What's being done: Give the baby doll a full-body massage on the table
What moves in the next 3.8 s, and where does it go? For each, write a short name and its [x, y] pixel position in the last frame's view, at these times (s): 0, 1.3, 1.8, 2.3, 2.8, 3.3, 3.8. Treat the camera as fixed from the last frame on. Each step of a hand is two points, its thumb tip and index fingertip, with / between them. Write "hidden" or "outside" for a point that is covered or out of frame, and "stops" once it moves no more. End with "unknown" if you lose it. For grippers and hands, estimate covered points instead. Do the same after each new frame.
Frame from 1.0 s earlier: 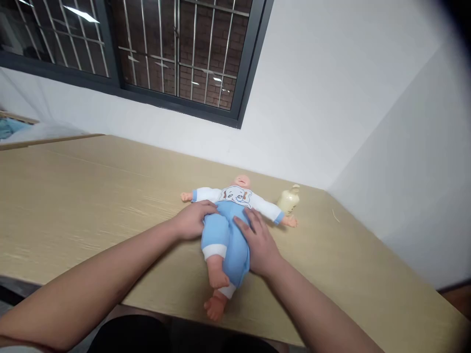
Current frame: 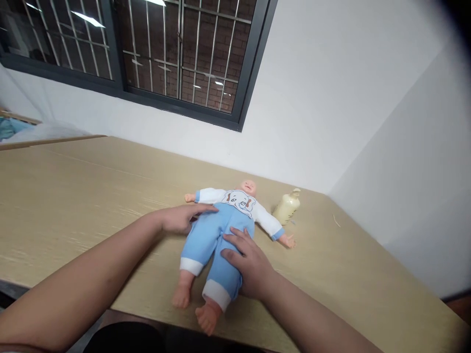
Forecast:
baby doll in white top and blue pants: [232, 219] [219, 229] stops
left hand: [199, 231]/[217, 212] [216, 214]/[220, 198] [217, 215]/[220, 200] unknown
right hand: [230, 276]/[222, 256] [213, 287]/[207, 287] [215, 274]/[217, 256] outside/[185, 336] [215, 260]/[214, 255] [200, 321]/[205, 295] outside/[193, 327]

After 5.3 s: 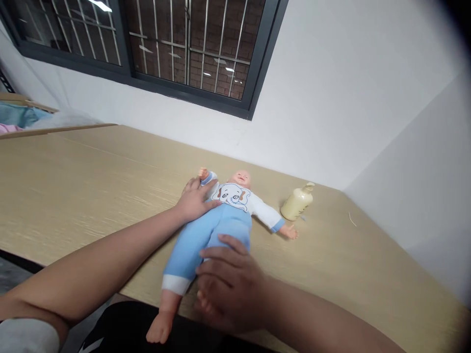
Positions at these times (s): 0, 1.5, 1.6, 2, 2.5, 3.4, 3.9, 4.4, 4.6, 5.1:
left hand: [220, 202]/[214, 181] [221, 201]/[229, 194] [222, 202]/[230, 195] [220, 202]/[221, 187] [216, 201]/[198, 173] [220, 202]/[222, 187] [219, 200]/[199, 176] [221, 202]/[229, 189] [222, 203]/[229, 190] [204, 187]/[198, 178]
right hand: [199, 303]/[201, 293] [213, 260]/[215, 249] [217, 251]/[219, 238] [201, 309]/[208, 276] outside/[201, 316] [202, 287]/[209, 269] outside/[197, 317] [216, 252]/[220, 244] [214, 247]/[219, 240] [186, 344]/[200, 312]

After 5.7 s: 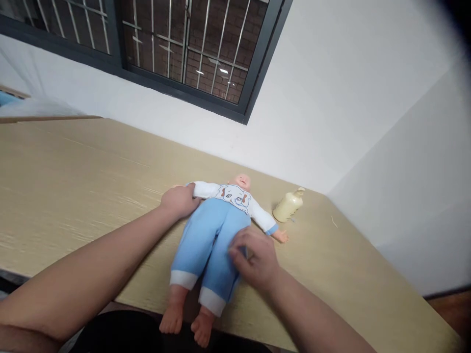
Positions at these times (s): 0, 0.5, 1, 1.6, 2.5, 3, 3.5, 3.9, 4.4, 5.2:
left hand: [203, 197]/[194, 190] [200, 196]/[192, 192] [197, 188]/[191, 194] [197, 191]/[191, 189] [199, 195]/[193, 191] stops
right hand: [231, 251]/[232, 253] [245, 221]/[242, 213] [241, 224]/[240, 221] [246, 220]/[246, 224] [250, 214]/[251, 221] [211, 182]/[212, 185] [206, 186]/[207, 188] [207, 187]/[205, 189] [206, 189]/[205, 190] [228, 177]/[229, 180]

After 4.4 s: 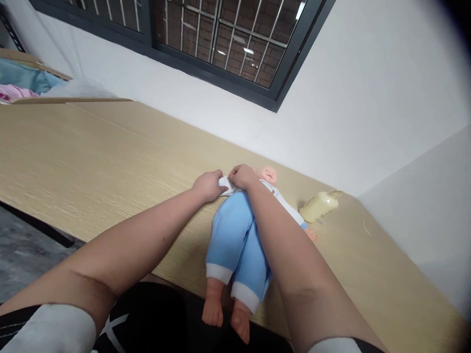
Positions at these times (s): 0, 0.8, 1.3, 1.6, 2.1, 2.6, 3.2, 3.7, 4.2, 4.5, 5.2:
small light blue stick: [321, 223] [321, 223] [321, 223] [325, 222] [325, 221] [323, 222] [321, 220] [322, 221] [333, 224] stops
right hand: [232, 179]/[231, 180] [259, 169]/[259, 172] [345, 221]/[342, 222] [331, 223]/[328, 223] [328, 223]/[322, 220] [330, 230]/[323, 222] [324, 228]/[316, 217] [323, 224]/[318, 221] [338, 218]/[337, 223] [333, 218]/[336, 223] [330, 220]/[330, 221]

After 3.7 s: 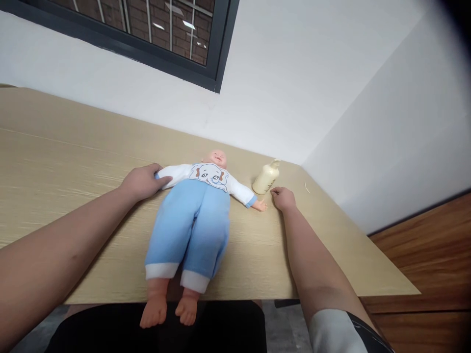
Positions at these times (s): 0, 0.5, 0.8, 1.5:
right hand: [273, 194]/[270, 193] [282, 186]/[283, 190] [278, 187]/[281, 191] [276, 189]/[278, 190]

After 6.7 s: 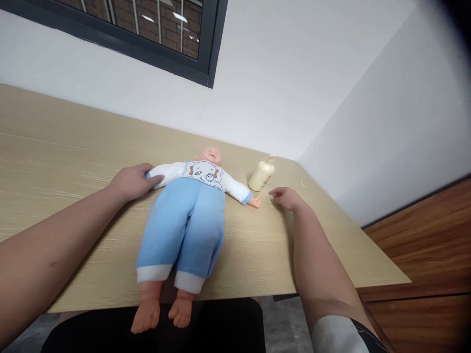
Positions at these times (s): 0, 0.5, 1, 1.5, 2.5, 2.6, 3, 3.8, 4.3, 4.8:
right hand: [272, 202]/[270, 195] [272, 198]/[270, 198] [278, 189]/[276, 191] [279, 189]/[277, 185] [276, 193]/[273, 189] [276, 192]/[273, 187] [275, 191]/[272, 187] [273, 191]/[271, 191] [278, 190]/[275, 186] [272, 192]/[268, 188]

